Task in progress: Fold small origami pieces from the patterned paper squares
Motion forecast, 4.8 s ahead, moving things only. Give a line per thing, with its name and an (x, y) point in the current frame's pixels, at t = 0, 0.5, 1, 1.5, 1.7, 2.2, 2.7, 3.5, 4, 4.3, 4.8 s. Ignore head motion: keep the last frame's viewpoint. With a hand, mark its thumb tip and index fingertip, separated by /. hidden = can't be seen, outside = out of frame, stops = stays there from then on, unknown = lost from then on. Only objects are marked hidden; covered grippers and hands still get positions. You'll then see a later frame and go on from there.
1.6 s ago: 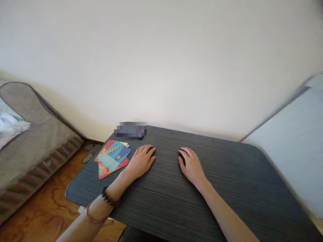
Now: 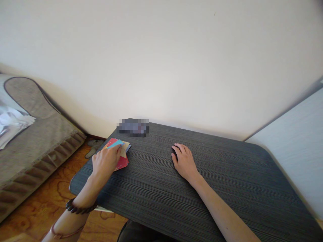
blue patterned origami paper: (112, 147) (139, 142) (179, 141) (179, 143) (178, 144) (180, 146) (183, 146) (181, 149) (180, 151) (179, 153) (177, 151)
left hand: (122, 147)/(120, 147) (138, 145)/(144, 140) (174, 146)/(180, 143) (174, 140)/(175, 142) (174, 139)/(174, 141) (175, 146)/(177, 143) (177, 146)/(177, 143) (174, 145)/(176, 146) (174, 146)/(172, 143) (170, 137)/(173, 141) (172, 144)/(173, 143)
right hand: (174, 154)/(172, 147) (176, 153)/(175, 147) (190, 152)/(189, 145) (184, 151)/(185, 143) (187, 148)/(186, 149) (188, 150)/(187, 148) (189, 149)/(193, 155) (189, 150)/(185, 150) (188, 154)/(182, 147) (190, 156)/(181, 152) (194, 154)/(183, 148)

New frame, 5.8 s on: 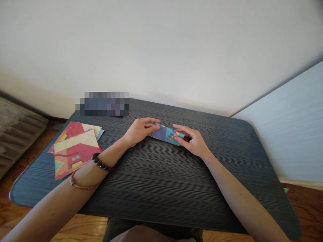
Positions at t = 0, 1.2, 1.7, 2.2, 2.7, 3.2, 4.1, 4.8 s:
blue patterned origami paper: (167, 135) (167, 135) (168, 138) (168, 140) (169, 141) (168, 144) stops
left hand: (161, 128)/(161, 124) (161, 128)/(162, 127) (162, 129)/(162, 129) (164, 133)/(164, 131) (164, 133)/(164, 131) (165, 133)/(164, 134) (162, 132)/(162, 132) (162, 132)/(162, 132)
right hand: (176, 139)/(173, 127) (177, 139)/(174, 127) (175, 139)/(172, 132) (169, 134)/(168, 135) (171, 133)/(170, 134) (170, 136)/(169, 138) (175, 139)/(175, 144) (175, 139)/(175, 143)

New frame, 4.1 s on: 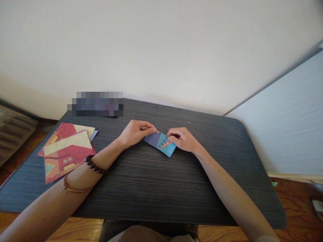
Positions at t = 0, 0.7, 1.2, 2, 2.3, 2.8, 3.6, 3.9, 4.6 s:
blue patterned origami paper: (160, 143) (161, 143) (159, 145) (156, 143) (156, 142) (161, 143) (168, 141) (166, 143) (164, 145)
left hand: (156, 131)/(157, 131) (157, 131)/(156, 132) (158, 136)/(157, 137) (155, 133)/(154, 135) (154, 133)/(154, 135) (155, 136)/(157, 137) (146, 134)/(153, 133) (155, 133)/(157, 132) (151, 137)/(156, 138)
right hand: (169, 138)/(169, 143) (169, 138)/(170, 142) (167, 141)/(167, 145) (172, 141)/(173, 146) (172, 139)/(171, 144) (168, 139)/(168, 143) (174, 137)/(176, 142) (171, 139)/(173, 144) (169, 140)/(171, 145)

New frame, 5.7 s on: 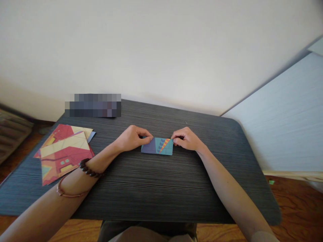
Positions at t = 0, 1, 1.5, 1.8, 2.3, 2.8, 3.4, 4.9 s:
left hand: (152, 138)/(153, 140) (155, 143)/(162, 141) (157, 149)/(165, 144) (158, 150)/(164, 143) (156, 149)/(164, 141) (155, 148)/(164, 142) (155, 146)/(164, 138) (163, 144)/(164, 140)
right hand: (175, 140)/(172, 144) (168, 144)/(168, 138) (170, 142)/(169, 140) (169, 142)/(170, 143) (171, 148)/(164, 141) (171, 148)/(163, 142) (171, 149)/(163, 142) (170, 145)/(167, 144)

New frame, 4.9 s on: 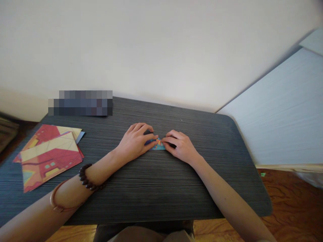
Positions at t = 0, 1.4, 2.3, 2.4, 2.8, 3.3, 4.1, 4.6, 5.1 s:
right hand: (164, 143)/(161, 142) (170, 146)/(166, 145) (163, 143)/(159, 139) (164, 142)/(161, 141) (164, 143)/(161, 141) (164, 143)/(161, 142) (165, 143)/(160, 141) (170, 145)/(167, 147) (163, 142)/(162, 144)

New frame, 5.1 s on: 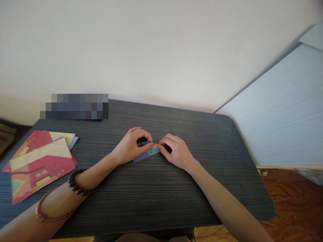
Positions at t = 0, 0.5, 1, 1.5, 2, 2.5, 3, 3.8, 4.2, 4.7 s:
blue patterned origami paper: (147, 151) (147, 155) (153, 155) (157, 136) stops
left hand: (153, 143)/(151, 141) (150, 143)/(152, 146) (149, 148)/(155, 146) (150, 148)/(156, 138) (152, 146)/(154, 142) (152, 147)/(157, 139) (152, 147)/(157, 139) (149, 149)/(159, 143) (149, 148)/(159, 143) (152, 150)/(159, 142)
right hand: (160, 146)/(159, 147) (160, 147)/(160, 150) (164, 142)/(162, 140) (158, 152)/(158, 149) (159, 150)/(158, 147) (163, 140)/(165, 141) (162, 141)/(165, 143) (163, 141)/(166, 142) stops

